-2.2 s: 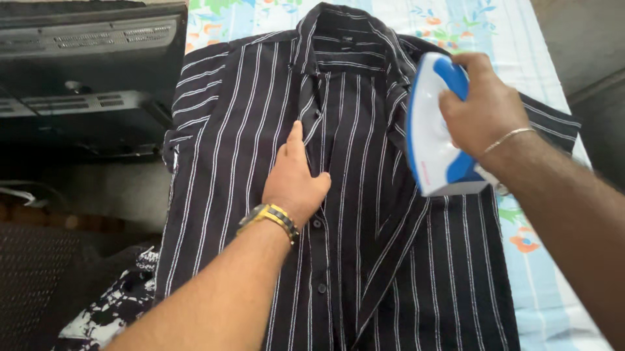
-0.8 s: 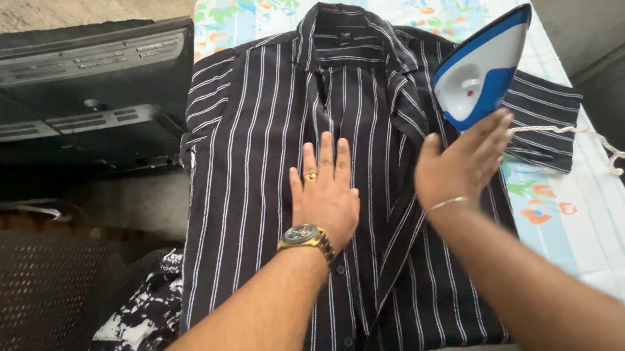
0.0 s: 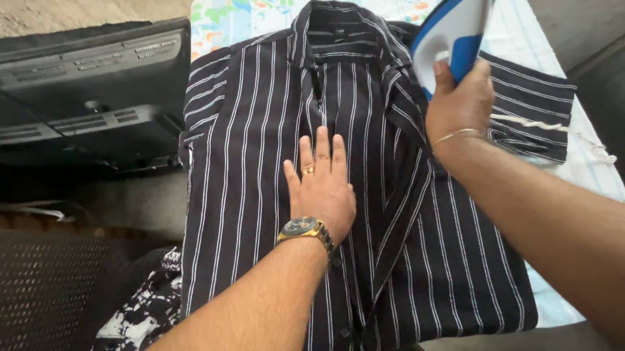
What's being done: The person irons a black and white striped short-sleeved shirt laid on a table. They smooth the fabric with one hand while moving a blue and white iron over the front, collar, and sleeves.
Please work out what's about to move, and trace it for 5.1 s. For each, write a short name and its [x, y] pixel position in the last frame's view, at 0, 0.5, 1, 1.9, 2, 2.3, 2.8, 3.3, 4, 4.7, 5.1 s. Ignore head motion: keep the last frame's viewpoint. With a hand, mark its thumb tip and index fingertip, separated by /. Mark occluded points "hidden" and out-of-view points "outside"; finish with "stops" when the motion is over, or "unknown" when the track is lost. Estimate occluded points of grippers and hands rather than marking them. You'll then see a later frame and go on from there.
blue and white iron: [449, 44] [462, 51] [472, 52] stops
black striped short-sleeved shirt: [356, 185] [356, 185] [356, 185] [356, 185] [356, 185] [356, 185] [356, 185] [356, 185] [356, 185] [356, 185] [370, 186]
left hand: [347, 185]/[337, 134] [349, 181]/[341, 121] [335, 203]/[329, 182] [330, 225]/[330, 175] [335, 234]/[332, 185] [336, 258]/[334, 212] [349, 292]/[341, 263] [351, 297]/[342, 284] [342, 335]/[340, 316] [328, 329]/[329, 318] [352, 350]/[335, 329]
right hand: [440, 66]/[462, 71] [453, 74]/[476, 77] [354, 207]/[351, 187] [350, 268]/[362, 216] [344, 276]/[354, 227] [337, 291]/[348, 239] [351, 300]/[358, 249] [373, 306]/[366, 253] [360, 348]/[361, 291] outside/[363, 303] outside/[374, 325]

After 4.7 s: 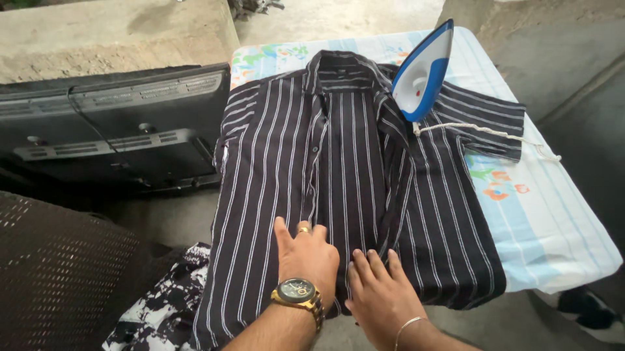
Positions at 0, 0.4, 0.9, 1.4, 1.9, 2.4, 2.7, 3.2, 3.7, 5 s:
black striped short-sleeved shirt: [350, 190] [360, 182] [355, 196] [350, 190] [356, 188] [350, 194] [350, 191] [343, 190] [344, 191] [340, 180]
left hand: [320, 271]/[321, 266] [341, 294]/[326, 279] [329, 293]/[326, 286] [341, 296]/[350, 279] [342, 298]/[346, 296] [333, 277]/[319, 253] [327, 271]/[312, 240] [354, 297]/[327, 248] [357, 255]/[345, 230] [369, 110]/[360, 97]
right hand: [351, 306]/[351, 263] [355, 300]/[359, 272] [375, 307]/[375, 303] [391, 305]/[395, 309] [412, 313]/[411, 313] [382, 275]/[387, 267] [397, 258]/[415, 238] [382, 266]/[370, 239] [378, 306]/[371, 304] [352, 181]/[360, 143]

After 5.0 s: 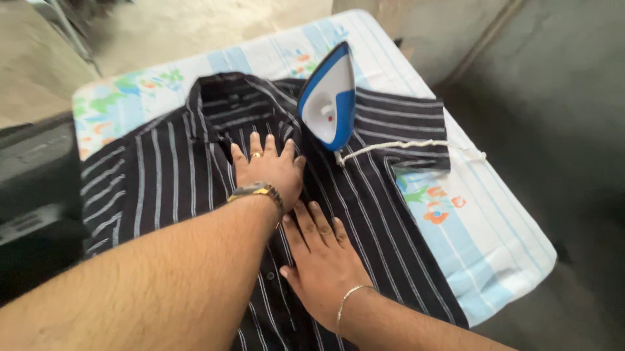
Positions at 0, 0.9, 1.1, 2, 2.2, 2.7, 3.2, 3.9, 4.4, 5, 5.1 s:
blue and white iron: [329, 100] [329, 100] [329, 100] [355, 123] [371, 196] [373, 215] [368, 204] [358, 199] [356, 167] [359, 154] [357, 153]
black striped short-sleeved shirt: [278, 239] [271, 215] [274, 214] [287, 217] [287, 217] [283, 222] [284, 220] [284, 219] [275, 218] stops
left hand: [299, 160]/[287, 140] [279, 146]/[287, 121] [272, 151]/[281, 126] [331, 225]/[312, 178] [310, 194]/[297, 160] [318, 193]/[291, 193] [305, 193]/[300, 193] [297, 168]/[288, 141] [325, 180]/[309, 147] [347, 202]/[311, 141] [345, 202]/[314, 141]
right hand: [285, 269]/[290, 215] [293, 250]/[306, 217] [313, 214]/[318, 196] [370, 148]/[355, 130] [380, 195]/[370, 157] [340, 177]/[363, 181] [343, 174]/[361, 177] [340, 170]/[346, 157] [338, 131]/[336, 112] [343, 124]/[341, 106] [342, 124]/[340, 106]

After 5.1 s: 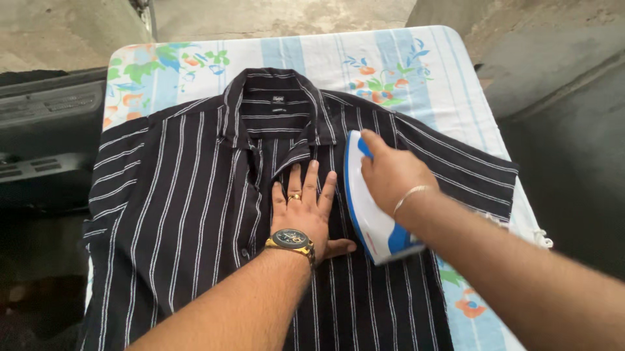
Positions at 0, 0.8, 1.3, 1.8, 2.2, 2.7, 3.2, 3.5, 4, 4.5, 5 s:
blue and white iron: [379, 198] [393, 287] [419, 213] [440, 204] [473, 221] [490, 208] [409, 255] [416, 318] [417, 305] outside outside
left hand: [356, 250]/[331, 171] [341, 268]/[325, 175] [358, 323]/[339, 214] [355, 322]/[336, 212] [355, 319]/[335, 211] [355, 318]/[335, 210] [356, 316]/[336, 209] [353, 319]/[336, 209] outside/[332, 275] outside/[328, 319] outside/[302, 330]
right hand: [366, 161]/[367, 135] [384, 255]/[380, 219] [411, 163]/[417, 142] [421, 167]/[418, 144] [458, 187]/[451, 158] [480, 175]/[480, 149] [391, 218]/[387, 186] [406, 295]/[400, 250] [402, 271]/[399, 232] [391, 333]/[398, 291] outside

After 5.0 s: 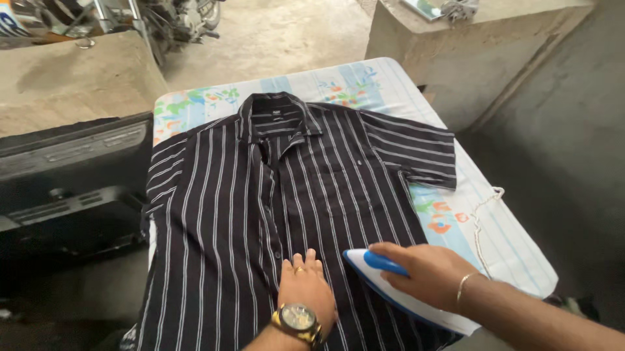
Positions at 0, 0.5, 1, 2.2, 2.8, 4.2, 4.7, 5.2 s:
blue and white iron: [405, 291] [386, 239] [382, 256] [364, 225] [359, 225] [347, 215] [354, 222] [327, 213]
black striped short-sleeved shirt: [288, 234] [288, 234] [288, 234] [288, 234] [297, 226] [290, 204] [290, 207] [290, 231]
left hand: [331, 313]/[314, 263] [326, 277]/[317, 245] [321, 248]/[301, 230] [344, 262]/[334, 246] [294, 227]/[277, 217] [291, 174]/[279, 154] [309, 242]/[292, 218] [310, 256]/[297, 228]
right hand: [387, 273]/[376, 250] [363, 215]/[359, 194] [363, 242]/[354, 216] [351, 206]/[345, 179] [340, 202]/[333, 179] [335, 196]/[332, 177] [337, 201]/[334, 177] [308, 194]/[300, 171]

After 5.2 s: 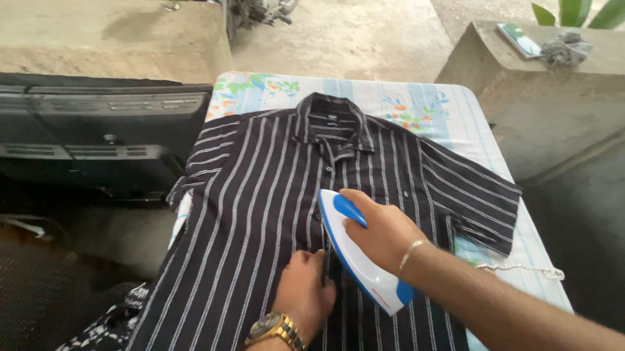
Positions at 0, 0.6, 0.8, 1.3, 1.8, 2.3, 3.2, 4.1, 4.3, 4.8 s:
blue and white iron: [361, 250] [319, 215] [321, 202] [302, 188] [305, 150] [312, 133] [294, 160] [289, 180] [286, 200] [284, 223]
black striped short-sleeved shirt: [312, 244] [334, 223] stops
left hand: [327, 282]/[322, 247] [296, 299]/[254, 266] [276, 276]/[242, 255] [310, 249]/[264, 203] [310, 247]/[260, 205] [312, 248]/[263, 205] [310, 249]/[260, 204] [186, 255]/[179, 252] [187, 257]/[181, 259] [253, 270]/[228, 226]
right hand: [348, 223]/[345, 193] [294, 189]/[291, 170] [300, 180]/[297, 162] [280, 164]/[277, 144] [283, 126]/[284, 110] [291, 105]/[292, 87] [270, 148]/[259, 129] [273, 186]/[263, 173] [273, 203]/[261, 189] [253, 213]/[254, 198]

